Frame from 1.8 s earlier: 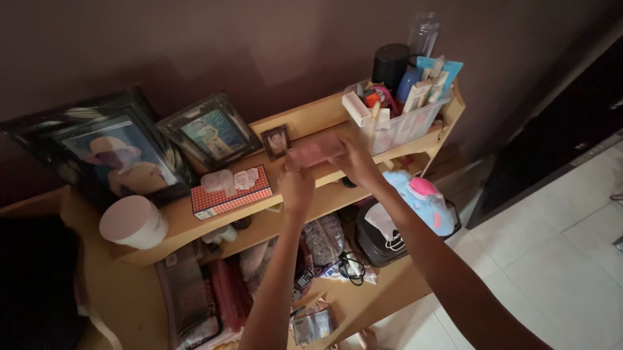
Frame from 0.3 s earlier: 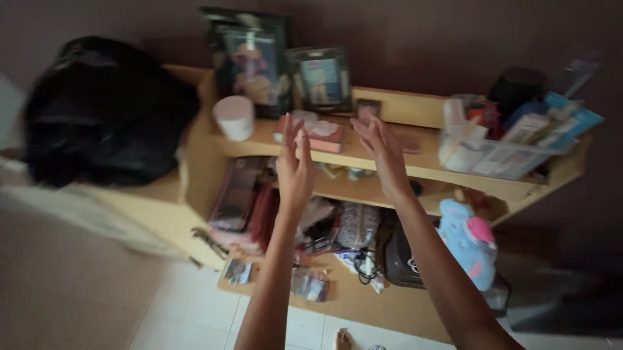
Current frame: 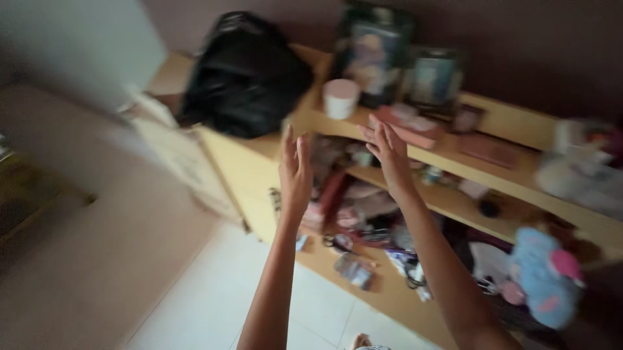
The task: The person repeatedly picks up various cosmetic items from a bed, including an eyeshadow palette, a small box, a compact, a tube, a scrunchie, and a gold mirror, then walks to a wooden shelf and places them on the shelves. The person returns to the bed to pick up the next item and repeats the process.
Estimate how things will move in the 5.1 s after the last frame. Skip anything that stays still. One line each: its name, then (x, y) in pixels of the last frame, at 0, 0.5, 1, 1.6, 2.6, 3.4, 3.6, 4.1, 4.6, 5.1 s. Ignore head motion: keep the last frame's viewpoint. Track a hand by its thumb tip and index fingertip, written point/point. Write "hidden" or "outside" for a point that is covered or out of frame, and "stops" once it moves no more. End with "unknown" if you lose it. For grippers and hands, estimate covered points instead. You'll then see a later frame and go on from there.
left hand: (303, 140)/(290, 123) (40, 217)/(24, 198) outside outside outside outside outside outside outside outside
right hand: (381, 127)/(373, 115) (148, 152)/(148, 138) outside outside outside outside outside outside outside outside

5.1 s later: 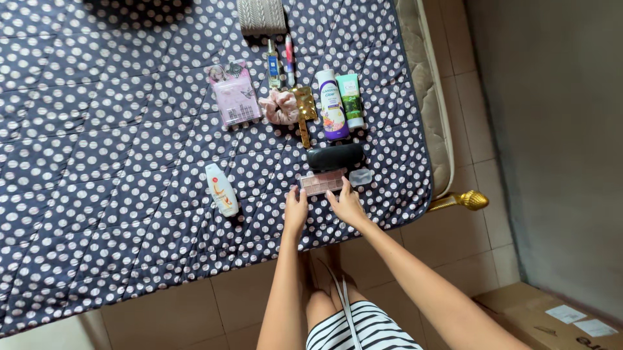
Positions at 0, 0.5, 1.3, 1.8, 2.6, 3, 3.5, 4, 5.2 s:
clear-lidded pink eyeshadow palette: (322, 182) (319, 187) (381, 187) (541, 279) outside outside outside outside outside
left hand: (303, 190)/(297, 185) (296, 191)/(295, 186) (337, 186)/(340, 158) (503, 259)/(501, 219) outside outside outside outside outside
right hand: (328, 193)/(346, 176) (334, 184)/(333, 183) (430, 200)/(427, 172) (606, 338)/(599, 291) outside outside outside outside outside

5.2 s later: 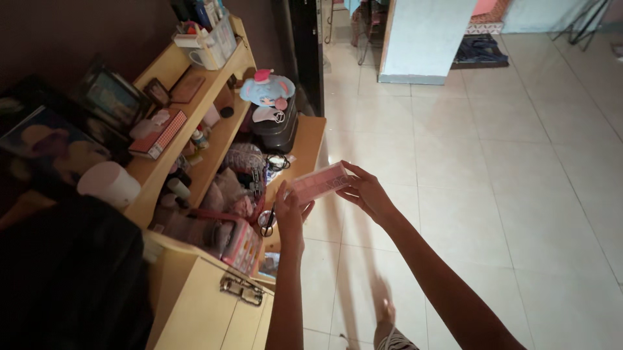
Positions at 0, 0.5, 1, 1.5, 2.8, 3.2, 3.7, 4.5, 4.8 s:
clear-lidded pink eyeshadow palette: (318, 182) (293, 114) (264, 90) (223, 73) (188, 63) (192, 48) (192, 48) hidden hidden
left hand: (293, 193)/(286, 181) (276, 127)/(270, 124) (254, 102)/(243, 98) (218, 77)/(204, 82) (182, 66)/(169, 81) (190, 38)/(174, 46) (216, 82)/(197, 91) (352, 296)/(349, 349) outside
right hand: (347, 178)/(342, 163) (318, 101)/(312, 97) (284, 77)/(278, 77) (238, 63)/(233, 61) (197, 50)/(195, 51) (207, 32)/(197, 25) (217, 60)/(197, 63) (259, 240)/(224, 266) outside

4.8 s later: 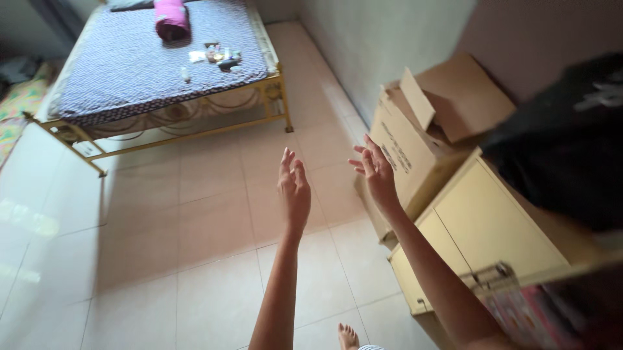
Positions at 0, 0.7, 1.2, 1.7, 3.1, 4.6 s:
left hand: (298, 162)/(287, 148) (229, 100)/(220, 97) (201, 75)/(195, 73) (190, 49)/(183, 47) (166, 14)/(164, 16) (169, 35)/(169, 38)
right hand: (366, 150)/(366, 135) (276, 89)/(277, 79) (242, 69)/(245, 62) (223, 41)/(226, 37) (198, 2)/(203, 2) (189, 29)/(192, 29)

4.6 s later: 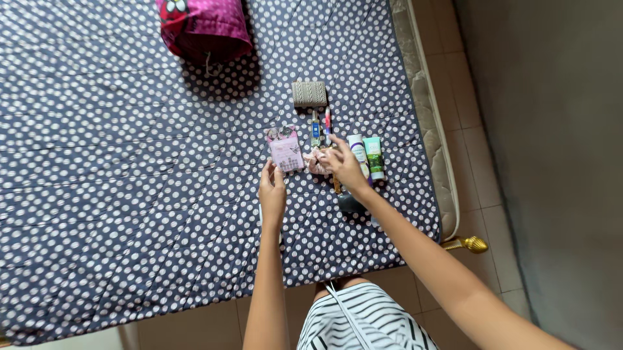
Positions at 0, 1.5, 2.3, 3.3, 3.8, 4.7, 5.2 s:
pink illustrated packet: (284, 149) (314, 153) (475, 194) outside outside outside hidden
left hand: (277, 169)/(271, 159) (295, 169)/(291, 158) (440, 200)/(437, 179) outside outside outside outside
right hand: (328, 152)/(328, 136) (335, 158)/(333, 154) (506, 232)/(504, 208) outside outside outside unknown

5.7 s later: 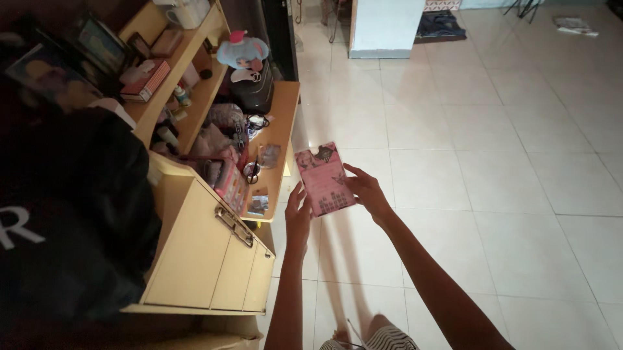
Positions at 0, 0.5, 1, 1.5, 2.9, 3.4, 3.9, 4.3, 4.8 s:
pink illustrated packet: (325, 179) (294, 140) (275, 111) (244, 117) (221, 120) (213, 123) stops
left hand: (308, 196)/(301, 183) (286, 158)/(273, 150) (275, 127)/(259, 124) (248, 130)/(232, 127) (223, 134)/(204, 131) (205, 108)/(191, 116) (206, 92)/(187, 98) (239, 140)/(215, 156) (378, 274)/(373, 323)
right hand: (347, 182)/(345, 166) (313, 136)/(308, 124) (293, 108)/(286, 102) (260, 113)/(248, 104) (221, 111)/(211, 108) (221, 98)/(212, 96) (211, 73)/(199, 78) (220, 110)/(196, 119) (303, 222)/(270, 249)

